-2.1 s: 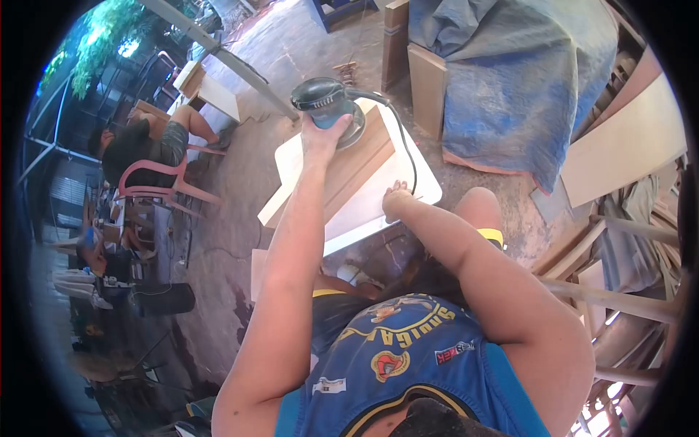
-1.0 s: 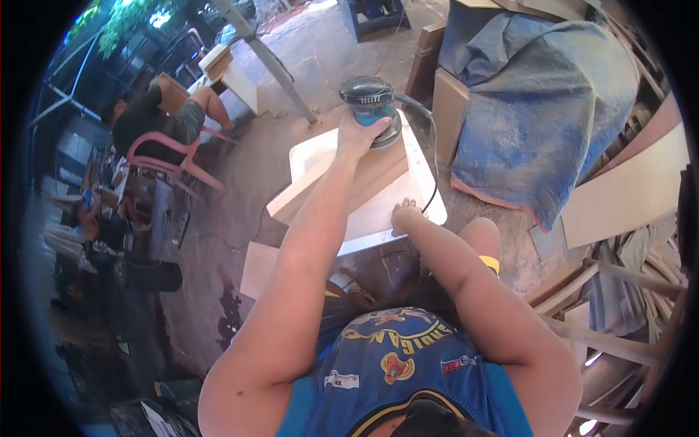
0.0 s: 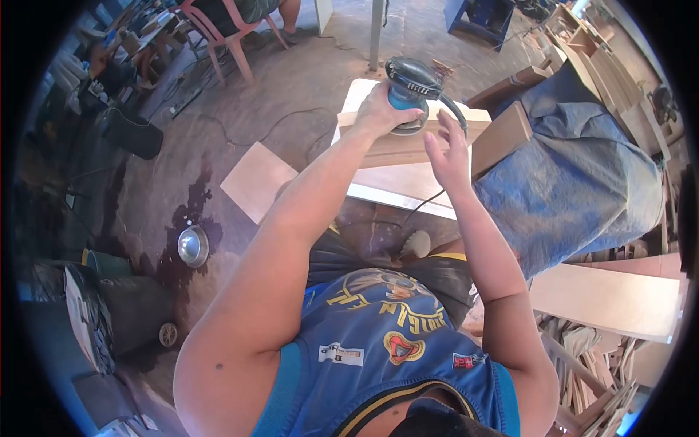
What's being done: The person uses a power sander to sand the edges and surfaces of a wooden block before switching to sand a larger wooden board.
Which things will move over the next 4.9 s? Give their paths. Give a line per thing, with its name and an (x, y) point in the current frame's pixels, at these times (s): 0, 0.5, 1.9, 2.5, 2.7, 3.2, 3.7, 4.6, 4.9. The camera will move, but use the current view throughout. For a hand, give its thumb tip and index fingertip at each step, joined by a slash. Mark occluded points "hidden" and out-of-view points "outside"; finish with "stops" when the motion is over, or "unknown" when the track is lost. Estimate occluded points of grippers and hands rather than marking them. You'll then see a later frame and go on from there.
teal and black orbital sander: (411, 94) (376, 91) (363, 99) (377, 96) (403, 96) (450, 95) (476, 97) (469, 100) (437, 99)
left hand: (420, 114)/(401, 86) (385, 117)/(362, 87) (360, 135)/(351, 117) stops
right hand: (426, 133)/(441, 113) (357, 100)/(367, 87) (344, 109)/(355, 98) (359, 107)/(368, 101) (382, 102)/(394, 93) (436, 95)/(446, 90) (464, 94)/(473, 91) (456, 100)/(463, 95) (422, 102)/(430, 96)

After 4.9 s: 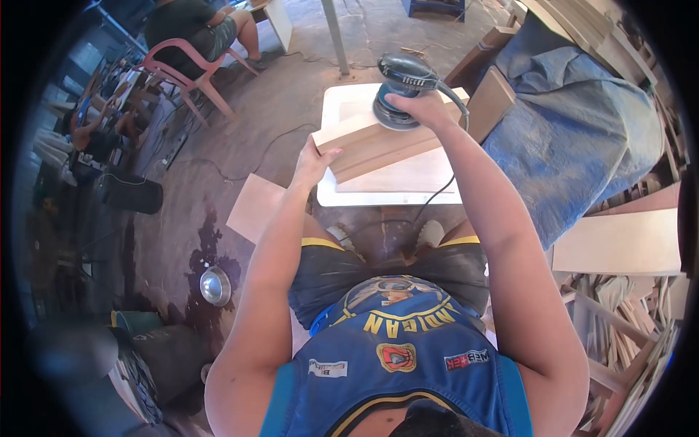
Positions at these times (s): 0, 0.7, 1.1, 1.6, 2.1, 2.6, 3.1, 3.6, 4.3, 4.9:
teal and black orbital sander: (403, 90) (316, 118) (364, 100) (441, 82) (443, 81) (354, 104) (321, 116) (425, 85) (430, 87) (367, 104)
laminated wooden block: (384, 141) (395, 131) (388, 139) (386, 141) (386, 140) (389, 141) (396, 132) (386, 138) (387, 139) (396, 138)
left hand: (340, 149)/(325, 135) (338, 151)/(327, 134) (340, 150)/(324, 136) (339, 152)/(324, 138) (341, 150)/(327, 136) (340, 150)/(324, 136) (338, 153)/(326, 137) (338, 151)/(324, 135) (332, 147)/(323, 132) (356, 86)/(336, 73)
right hand: (387, 98)/(396, 89) (304, 132)/(308, 115) (351, 115)/(357, 104) (425, 86)/(433, 78) (428, 84)/(438, 74) (340, 120)/(349, 107) (310, 131)/(315, 118) (412, 92)/(421, 87) (415, 93)/(425, 84) (345, 116)/(354, 98)

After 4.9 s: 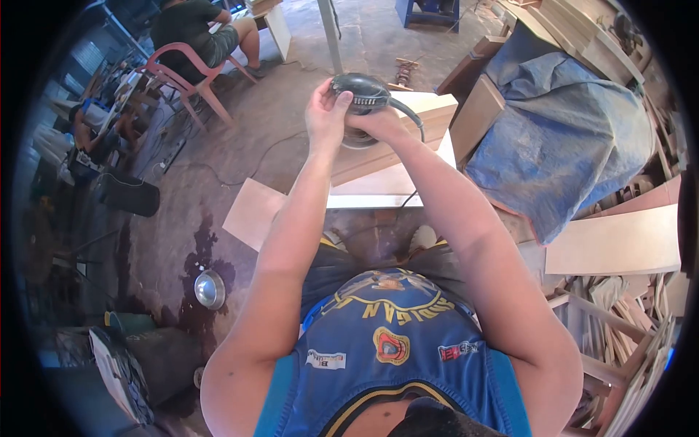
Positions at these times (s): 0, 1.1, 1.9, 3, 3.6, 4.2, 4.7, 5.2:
teal and black orbital sander: (360, 107) (509, 136) (512, 134) (496, 136) (509, 139) (501, 129) (500, 126) (503, 122)
laminated wooden block: (388, 140) (373, 128) (367, 154) (371, 156) (388, 141) (368, 127) (374, 127) (394, 135)
left hand: (350, 90)/(333, 79) (341, 150)/(334, 146) (333, 162)/(316, 161) (329, 175)/(311, 169) (338, 167)/(347, 173) (328, 165)/(311, 155) (365, 134)/(345, 113) (380, 133)/(373, 115)
right hand: (340, 118)/(349, 102) (511, 133)/(515, 126) (510, 126)/(513, 124) (497, 125)/(500, 122) (509, 131)/(514, 126) (500, 123)/(507, 114) (495, 121)/(505, 110) (498, 116)/(511, 104)

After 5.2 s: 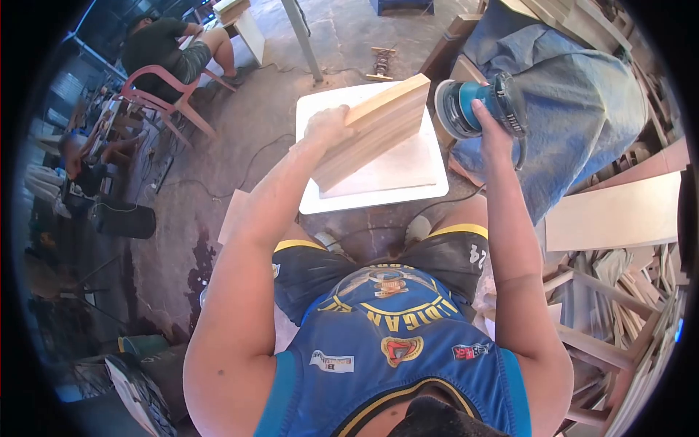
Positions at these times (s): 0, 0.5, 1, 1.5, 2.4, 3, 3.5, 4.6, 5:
teal and black orbital sander: (481, 107) (427, 83) (380, 84) (392, 77) (323, 109) (297, 122) (333, 99) (311, 114) (300, 123)
laminated wooden block: (368, 133) (358, 145) (358, 145) (353, 141) (356, 142) (361, 132) (355, 140) (338, 144) (347, 143)
left hand: (354, 133)/(345, 115) (389, 90)/(371, 63) (369, 69)/(358, 44) (325, 151)/(302, 123) (323, 157)/(313, 144) (327, 156)/(309, 138) (323, 157)/(312, 145) (315, 161)/(271, 118) (323, 150)/(291, 116)
right hand: (473, 102)/(488, 86) (404, 86)/(417, 66) (357, 91)/(363, 63) (373, 77)/(385, 68) (305, 121)/(313, 107) (282, 136)/(290, 126) (314, 112)/(327, 98) (295, 129)/(303, 114) (286, 140)/(289, 129)

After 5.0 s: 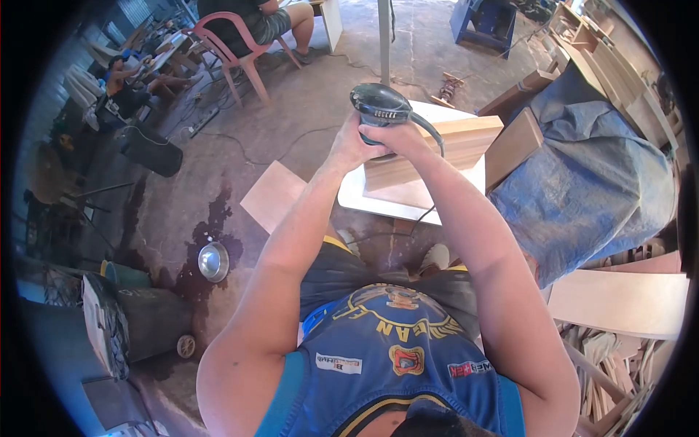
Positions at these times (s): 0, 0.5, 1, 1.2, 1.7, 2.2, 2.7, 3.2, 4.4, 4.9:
teal and black orbital sander: (379, 118) (390, 118) (391, 121) (386, 121) (378, 122) (385, 121) (407, 117) (427, 115) (475, 112) (492, 112)
laminated wooden block: (435, 149) (435, 149) (435, 149) (435, 149) (435, 149) (421, 158) (423, 158) (429, 156) (435, 149) (439, 146)
left hand: (392, 151)/(370, 109) (402, 148)/(382, 109) (407, 150)/(379, 107) (403, 149)/(375, 108) (391, 154)/(360, 114) (384, 158)/(368, 143) (381, 157)/(367, 144) (393, 157)/(382, 123) (418, 123)/(409, 128) (420, 125)/(409, 129)
right hand: (362, 129)/(365, 120) (380, 144)/(394, 125) (358, 108)/(374, 88) (356, 99)/(370, 90) (362, 102)/(364, 94) (364, 97)/(371, 85) (390, 91)/(392, 85) (411, 90)/(416, 82) (467, 85)/(469, 74) (486, 85)/(490, 78)

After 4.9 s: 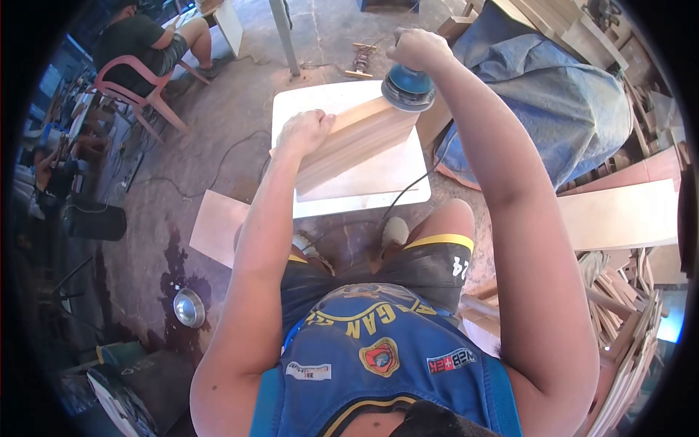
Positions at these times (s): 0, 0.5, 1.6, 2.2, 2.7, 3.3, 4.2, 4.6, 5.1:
teal and black orbital sander: (410, 76) (419, 76) (365, 90) (404, 77) (422, 72) (398, 81) (346, 85) (375, 85) (421, 72)
laminated wooden block: (352, 142) (351, 141) (346, 147) (353, 143) (359, 141) (353, 144) (359, 144) (364, 148) (362, 137)
left hand: (332, 116)/(323, 122) (333, 119)/(322, 124) (345, 135)/(327, 104) (344, 134)/(327, 121) (343, 134)/(327, 121) (343, 133)/(330, 108) (360, 107)/(334, 86) (391, 105)/(367, 75) (371, 123)/(348, 113)
right hand: (396, 50)/(399, 41) (403, 50)/(409, 40) (342, 66)/(343, 54) (389, 53)/(389, 42) (407, 47)/(409, 38) (380, 61)/(379, 50) (331, 83)/(326, 71) (367, 63)/(363, 56) (411, 48)/(409, 37)

